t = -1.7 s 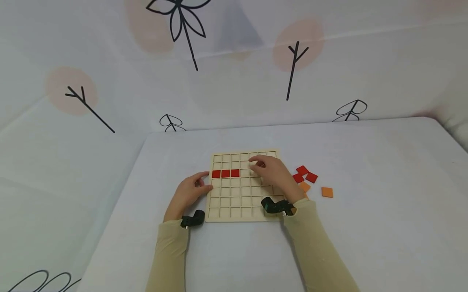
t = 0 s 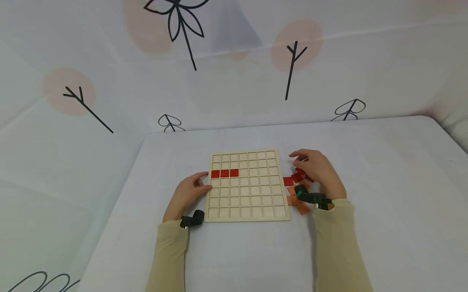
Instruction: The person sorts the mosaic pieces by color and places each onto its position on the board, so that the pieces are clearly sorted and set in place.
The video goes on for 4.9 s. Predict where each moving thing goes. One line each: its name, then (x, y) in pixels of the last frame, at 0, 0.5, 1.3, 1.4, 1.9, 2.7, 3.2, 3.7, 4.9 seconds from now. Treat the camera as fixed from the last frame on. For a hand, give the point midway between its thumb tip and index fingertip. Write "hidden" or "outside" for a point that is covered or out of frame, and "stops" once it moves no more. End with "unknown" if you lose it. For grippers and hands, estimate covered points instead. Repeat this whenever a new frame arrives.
red square mosaic tile: (300, 171) (300, 171) (300, 167) (299, 167) (299, 165) (298, 161) (294, 156) (281, 160) (262, 165)
right hand: (301, 160) (305, 164) (308, 168) (307, 168) (306, 166) (305, 158) (297, 158) (286, 160) (268, 165)

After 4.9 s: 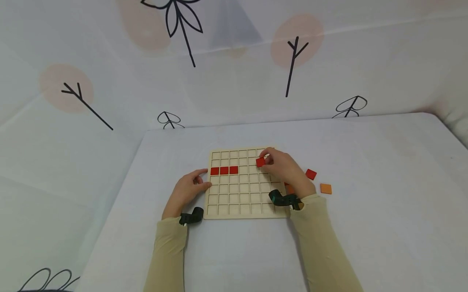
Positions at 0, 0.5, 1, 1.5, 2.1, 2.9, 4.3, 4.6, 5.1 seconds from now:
red square mosaic tile: (261, 162) (255, 167) (251, 168) (249, 169) (248, 169) (246, 169) stops
right hand: (268, 163) (261, 167) (259, 168) (257, 169) (255, 168) (253, 170) (252, 170) (253, 170) (257, 165)

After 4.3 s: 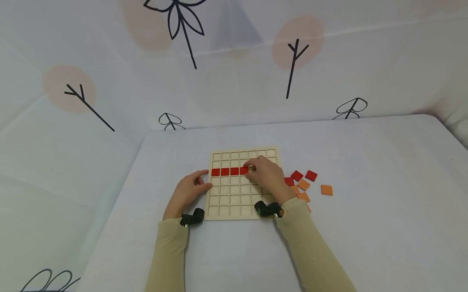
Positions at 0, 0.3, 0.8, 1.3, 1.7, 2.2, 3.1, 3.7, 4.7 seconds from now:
red square mosaic tile: (311, 175) (311, 175) (311, 175) (311, 175) (311, 175) (311, 175) (310, 174) (304, 170) (303, 164)
right hand: (252, 171) (253, 171) (258, 167) (271, 162) (285, 160) (305, 162) (314, 173) (312, 171) (306, 168)

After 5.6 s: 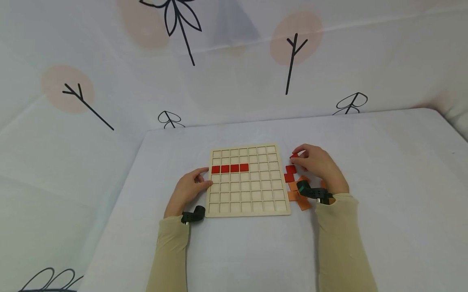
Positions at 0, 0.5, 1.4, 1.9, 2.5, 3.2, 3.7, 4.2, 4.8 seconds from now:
red square mosaic tile: (295, 156) (291, 159) (276, 156) (267, 161) (260, 164) (258, 166) (256, 167) stops
right hand: (300, 158) (296, 158) (284, 156) (275, 161) (269, 165) (266, 166) (264, 166) stops

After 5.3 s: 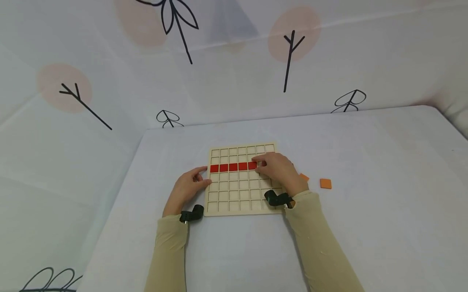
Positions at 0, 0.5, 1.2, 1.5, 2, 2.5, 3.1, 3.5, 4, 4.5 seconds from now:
right hand: (261, 165) (265, 159) (277, 156) (284, 156) (294, 159) (295, 165) (299, 167) (298, 163) (294, 162) (293, 161)

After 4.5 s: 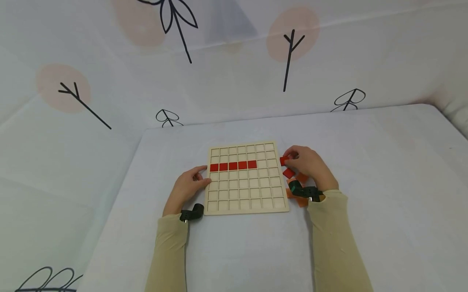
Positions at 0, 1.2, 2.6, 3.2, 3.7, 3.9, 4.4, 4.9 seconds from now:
red square mosaic tile: (284, 161) (277, 155) (264, 162) stops
right hand: (293, 160) (284, 154) (273, 161) stops

